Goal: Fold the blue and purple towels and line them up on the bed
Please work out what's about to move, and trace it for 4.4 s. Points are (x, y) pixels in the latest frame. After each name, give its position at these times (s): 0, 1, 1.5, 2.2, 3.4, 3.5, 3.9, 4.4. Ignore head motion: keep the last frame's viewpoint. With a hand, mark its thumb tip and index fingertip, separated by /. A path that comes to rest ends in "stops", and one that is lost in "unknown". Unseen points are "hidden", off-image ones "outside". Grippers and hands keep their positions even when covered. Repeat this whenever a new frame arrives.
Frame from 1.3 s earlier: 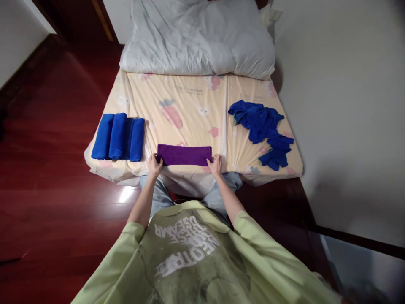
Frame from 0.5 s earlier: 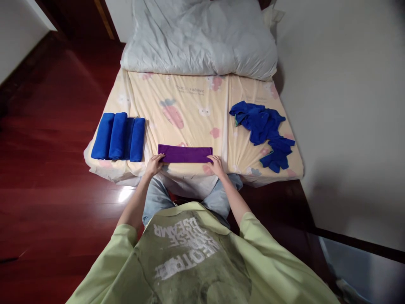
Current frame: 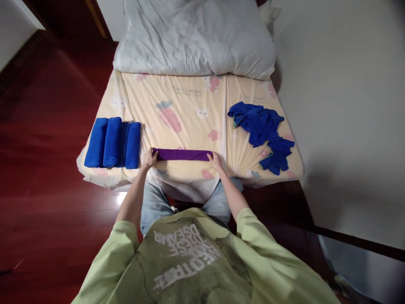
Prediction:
purple towel: (182, 155) (183, 155) (183, 155) (185, 154) (123, 145) (126, 146) (126, 143) (129, 142)
left hand: (158, 151)/(156, 150) (163, 161)/(166, 162) (162, 160)/(163, 163) (165, 155)/(169, 154) (127, 172)/(130, 162) (131, 171)/(132, 161) stops
right hand: (207, 154)/(208, 155) (203, 162)/(199, 162) (204, 161)/(200, 161) (207, 158)/(201, 155) (121, 122)/(121, 125) (124, 124)/(122, 127) (131, 125)/(130, 121) (133, 116)/(132, 116)

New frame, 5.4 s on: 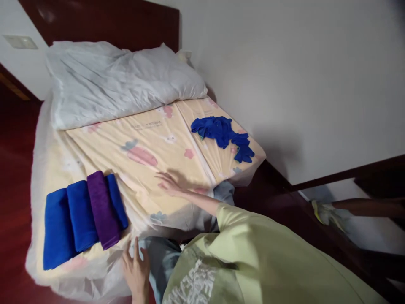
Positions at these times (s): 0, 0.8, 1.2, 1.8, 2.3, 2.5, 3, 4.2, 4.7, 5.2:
blue towel with green trim: (242, 147) (242, 147) (250, 143) (248, 138) (215, 149) (209, 166) (209, 153) (218, 151) (197, 152) (199, 162)
right hand: (159, 184)/(152, 179) (240, 156)/(238, 153) (267, 134)/(263, 132) (268, 122)/(267, 117) (239, 136)/(236, 132) (228, 142)/(226, 137) (235, 122)/(230, 121) (296, 86)/(299, 98) (283, 112)/(287, 115) (282, 116)/(288, 124)

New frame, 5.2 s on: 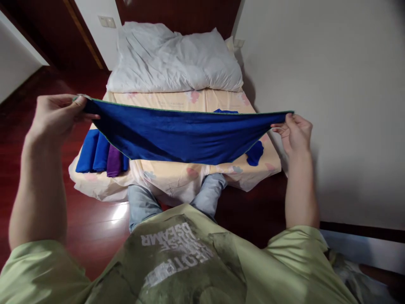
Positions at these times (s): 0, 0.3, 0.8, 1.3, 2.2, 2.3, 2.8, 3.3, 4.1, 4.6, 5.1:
blue towel with green trim: (185, 135) (183, 140) (181, 121) (179, 154) (177, 162) (177, 159) (177, 158) (178, 154) stops
left hand: (89, 98)/(91, 103) (119, 101)/(118, 110) (116, 113)/(115, 112) (138, 176)/(138, 179) (140, 139)/(142, 138) (140, 138)/(142, 138) (142, 137)/(141, 137) (141, 129)/(141, 130) (169, 140)/(166, 134) (157, 138)/(149, 133) (155, 141)/(149, 136)
right hand: (284, 112)/(286, 122) (255, 110)/(255, 116) (247, 122)/(248, 126) (223, 169)/(225, 170) unknown

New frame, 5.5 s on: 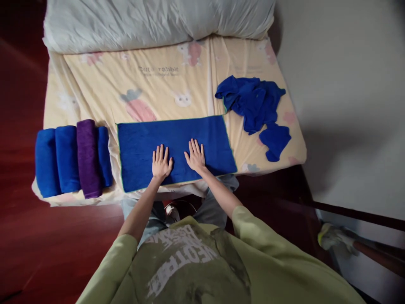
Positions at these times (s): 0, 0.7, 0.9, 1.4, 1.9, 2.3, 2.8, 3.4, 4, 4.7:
left hand: (173, 159)/(169, 148) (147, 166)/(141, 156) (141, 170)/(133, 160) (137, 180)/(130, 169) (144, 221)/(149, 214) (143, 219)/(148, 215) (143, 219)/(148, 216) (143, 219)/(148, 216) (147, 216)/(152, 213) (172, 125)/(172, 124)
right hand: (185, 153)/(188, 142) (211, 151)/(216, 142) (219, 152)/(224, 143) (226, 160)/(230, 152) (225, 187)/(224, 176) (185, 200)/(185, 196) (182, 187)/(183, 187) (184, 180)/(182, 177) (184, 178)/(181, 173) (183, 180)/(181, 177)

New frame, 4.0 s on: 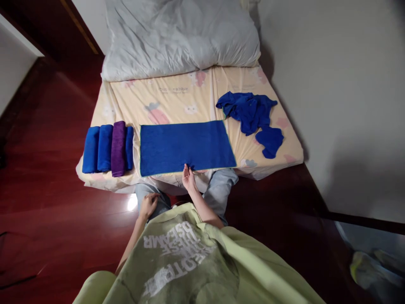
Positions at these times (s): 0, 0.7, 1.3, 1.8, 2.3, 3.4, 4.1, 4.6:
blue towel with green trim: (186, 147) (187, 145) (187, 145) (186, 145) (186, 145) (188, 139) (189, 125) (174, 111)
left hand: (157, 196)/(161, 196) (182, 126)/(182, 126) (187, 129)/(183, 129) (188, 127)/(184, 129) (186, 123)/(183, 127) unknown
right hand: (189, 168)/(187, 164) (189, 170)/(187, 167) (189, 172)/(187, 168) (189, 171)/(187, 168) (189, 173)/(188, 170) (197, 165)/(196, 167) (240, 119)/(241, 124) (242, 88)/(246, 100)

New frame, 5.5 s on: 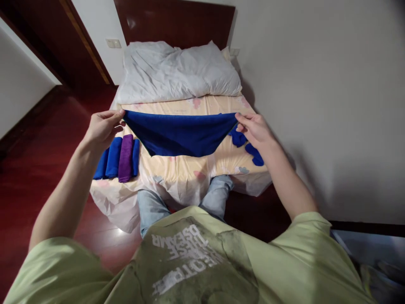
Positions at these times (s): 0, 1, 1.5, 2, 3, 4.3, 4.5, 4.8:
blue towel with green trim: (180, 133) (179, 120) (182, 154) (182, 157) (183, 164) stops
left hand: (125, 111)/(126, 117) (141, 118)/(140, 123) (162, 171)/(159, 175) (157, 174)/(155, 177) (157, 174)/(156, 177) (161, 148)/(162, 149) (160, 151)/(161, 150) (159, 151)/(158, 151)
right hand: (233, 112)/(236, 119) (217, 118)/(221, 122) (204, 166)/(206, 170) (210, 171)/(211, 174) (211, 176)/(211, 179) (200, 146)/(198, 147) (200, 148)/(198, 147) (200, 148)/(201, 148)

